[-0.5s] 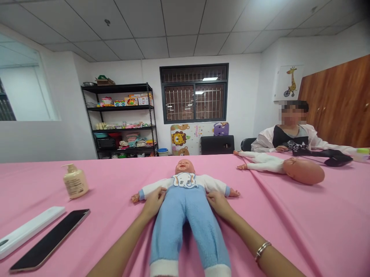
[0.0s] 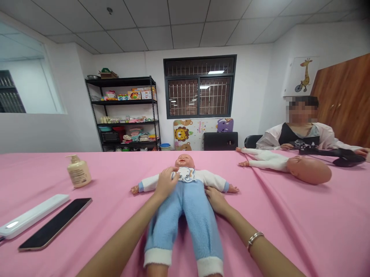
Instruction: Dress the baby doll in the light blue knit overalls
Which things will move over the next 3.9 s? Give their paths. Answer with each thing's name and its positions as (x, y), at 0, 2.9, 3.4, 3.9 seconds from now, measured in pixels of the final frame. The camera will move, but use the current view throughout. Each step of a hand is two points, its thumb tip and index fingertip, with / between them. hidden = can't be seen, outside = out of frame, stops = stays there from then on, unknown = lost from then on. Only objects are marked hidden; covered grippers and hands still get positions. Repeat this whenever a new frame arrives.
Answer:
baby doll in light blue overalls: (185, 192) (168, 187) (166, 186) (189, 186)
right hand: (205, 194)/(201, 194) (183, 168)/(185, 170) (178, 169)/(179, 167) (181, 162)/(190, 145)

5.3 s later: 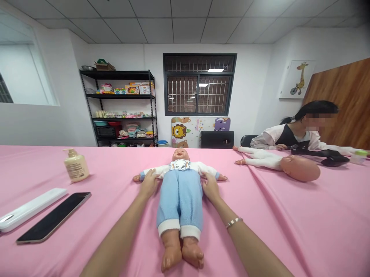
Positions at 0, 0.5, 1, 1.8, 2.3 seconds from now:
left hand: (158, 178)/(162, 175) (167, 180)/(167, 171) (168, 182)/(170, 178) (185, 189)/(186, 177) (169, 179)/(167, 174)
right hand: (205, 181)/(201, 173) (204, 170)/(205, 168) (162, 233)/(162, 236) (186, 192)/(187, 175) (185, 197)/(186, 182)

